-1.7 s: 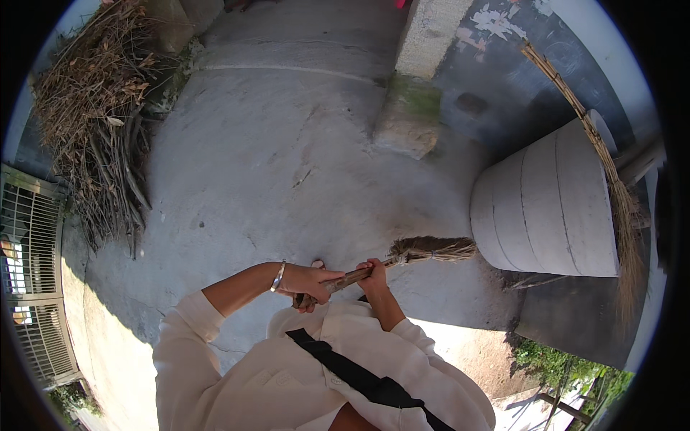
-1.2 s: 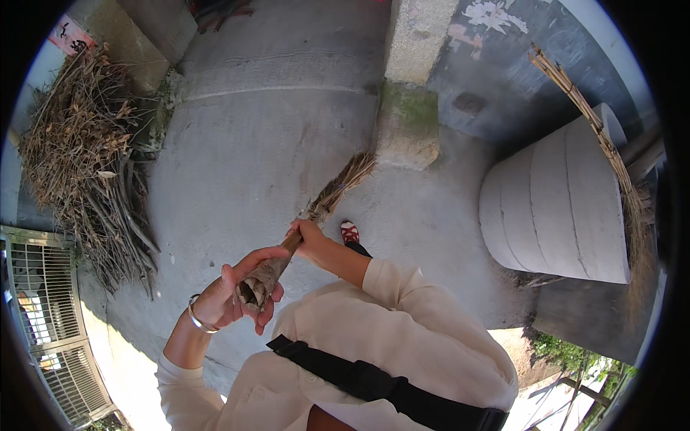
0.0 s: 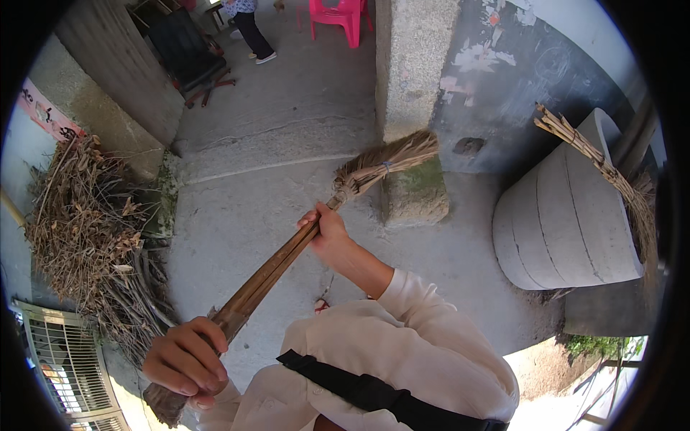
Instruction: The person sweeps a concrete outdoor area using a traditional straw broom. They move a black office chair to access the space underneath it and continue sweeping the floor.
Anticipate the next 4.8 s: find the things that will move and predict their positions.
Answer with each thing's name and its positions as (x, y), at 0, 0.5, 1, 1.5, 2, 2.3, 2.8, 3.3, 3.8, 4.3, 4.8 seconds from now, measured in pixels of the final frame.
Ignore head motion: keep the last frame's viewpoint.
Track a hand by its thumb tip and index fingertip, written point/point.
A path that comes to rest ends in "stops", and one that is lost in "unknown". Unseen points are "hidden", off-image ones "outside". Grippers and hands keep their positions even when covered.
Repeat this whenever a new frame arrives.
short straw broom with brown handle: (313, 226) (368, 222) (363, 207) (362, 241) (357, 225) (358, 235) (316, 241) (255, 276) (249, 226) (261, 225) (254, 221)
left hand: (218, 400)/(190, 381) (333, 250)/(318, 255) (343, 272)/(324, 277) (296, 268)/(289, 274) (336, 325)/(321, 320) (310, 294)/(295, 291) (266, 299)/(257, 298) (157, 318)/(158, 314) (195, 251)/(191, 245) (213, 213)/(210, 214) (216, 232)/(211, 222)
right hand: (318, 206)/(314, 213) (369, 208)/(372, 210) (370, 188)/(371, 193) (366, 231)/(369, 232) (359, 205)/(364, 208) (363, 220)/(368, 222) (333, 224)/(337, 226) (279, 267)/(282, 268) (261, 228)/(264, 229) (279, 232)/(281, 233) (271, 228)/(271, 230)

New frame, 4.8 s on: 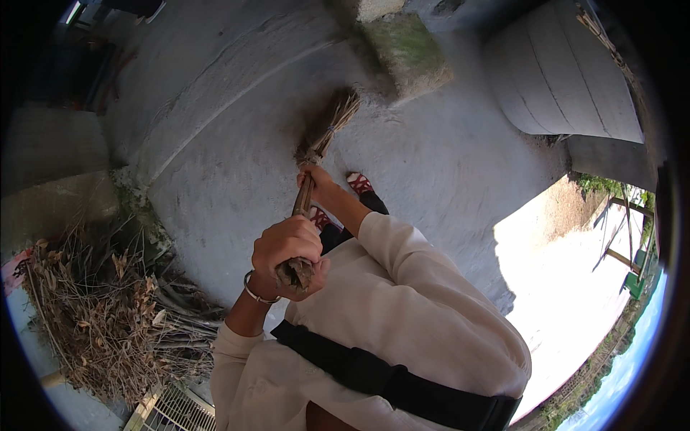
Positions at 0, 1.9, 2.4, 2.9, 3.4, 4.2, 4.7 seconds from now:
short straw broom with brown handle: (307, 183) (358, 183) (235, 165) (256, 115) (241, 46) (237, 22) outside
left hand: (329, 259)/(314, 255) (238, 264)/(240, 254) (210, 249)/(210, 240) (181, 174)/(184, 168) (189, 125)/(192, 119) (122, 79)/(126, 77) (129, 16)/(133, 15)
right hand: (303, 170)/(306, 172) (356, 168)/(360, 175) (235, 162)/(236, 167) (250, 117)/(258, 111) (252, 47)/(254, 47) (236, 15)/(235, 15) outside

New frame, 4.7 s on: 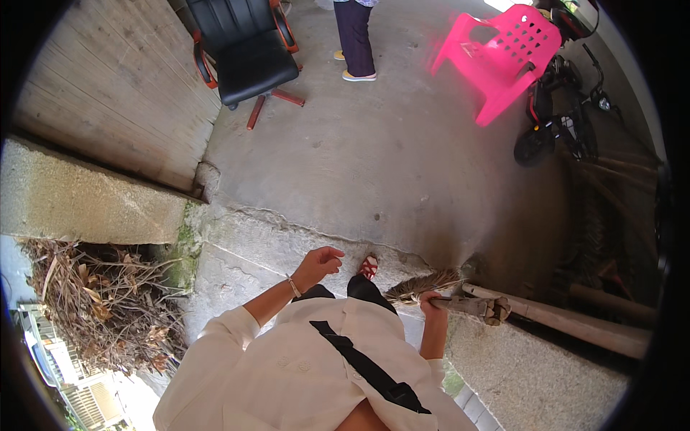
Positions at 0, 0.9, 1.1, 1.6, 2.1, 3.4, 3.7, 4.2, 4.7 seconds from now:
short straw broom with brown handle: (442, 302) (468, 171) (475, 155) (503, 180) (449, 96) (201, 74) (203, 77) (201, 80) (197, 81)
left hand: (337, 262)/(342, 257) (392, 136)/(394, 137) (393, 125)/(393, 126) (378, 165)/(378, 164) (443, 54)/(421, 28) (168, 76)/(153, 86) (161, 71)/(151, 80) (154, 71)/(147, 80) (150, 82)/(145, 90)
right hand: (441, 292)/(441, 293) (475, 167)/(468, 168) (480, 150)/(475, 151) (506, 177)/(507, 177) (445, 129)/(448, 132) (263, 43)/(267, 37) (253, 47)/(254, 43) (254, 46)/(254, 41) (280, 87)/(281, 90)

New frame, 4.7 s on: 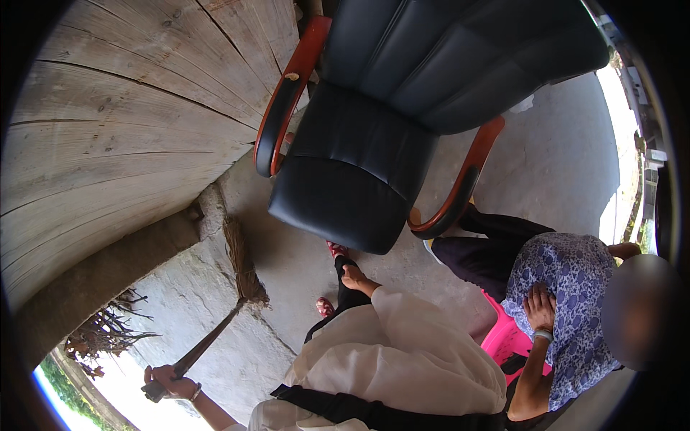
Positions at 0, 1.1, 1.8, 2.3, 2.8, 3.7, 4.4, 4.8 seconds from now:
short straw broom with brown handle: (229, 317) (244, 395) (257, 373) (277, 386) (276, 402) stops
left hand: (156, 371)/(148, 366) (211, 417)/(204, 413) (212, 400)/(211, 397) (238, 403)/(234, 401) (244, 419)/(241, 416) (239, 419)/(236, 417) stops
right hand: (345, 272)/(345, 265) (378, 333)/(381, 328) (398, 323)/(398, 319) (416, 329)/(416, 323) (416, 327)/(415, 321) (411, 329)/(410, 323) stops

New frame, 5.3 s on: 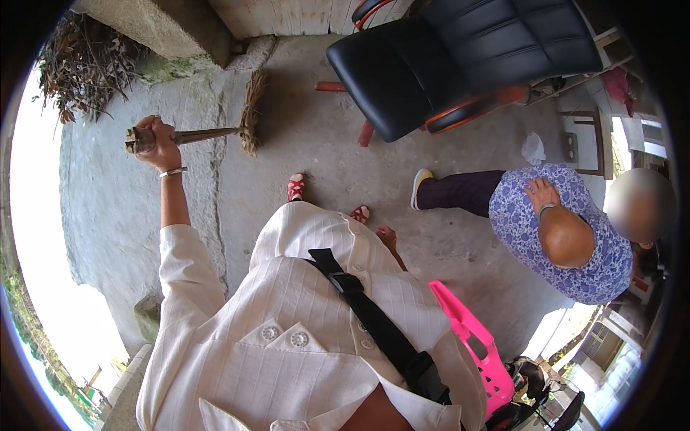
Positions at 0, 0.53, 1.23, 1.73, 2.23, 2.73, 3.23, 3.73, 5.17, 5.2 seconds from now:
short straw broom with brown handle: (217, 133) (219, 134) (250, 139) (279, 151) (282, 132) (255, 167) (310, 339) outside (427, 346) (429, 343)
left hand: (157, 121)/(155, 118) (156, 123)/(156, 119) (167, 111)/(169, 107) (242, 129)/(241, 126) (297, 125)/(296, 122) (232, 116)/(230, 112) (305, 342)/(303, 336) outside (440, 351)/(445, 346) (441, 349)/(446, 345)
right hand: (378, 231)/(378, 227) (377, 230)/(377, 226) (376, 228)/(375, 227) (382, 258)/(382, 254) (363, 273)/(365, 270) (332, 287)/(332, 285) (320, 311)/(323, 304) (340, 354)/(335, 338) (421, 353)/(419, 352) (423, 350)/(421, 349)

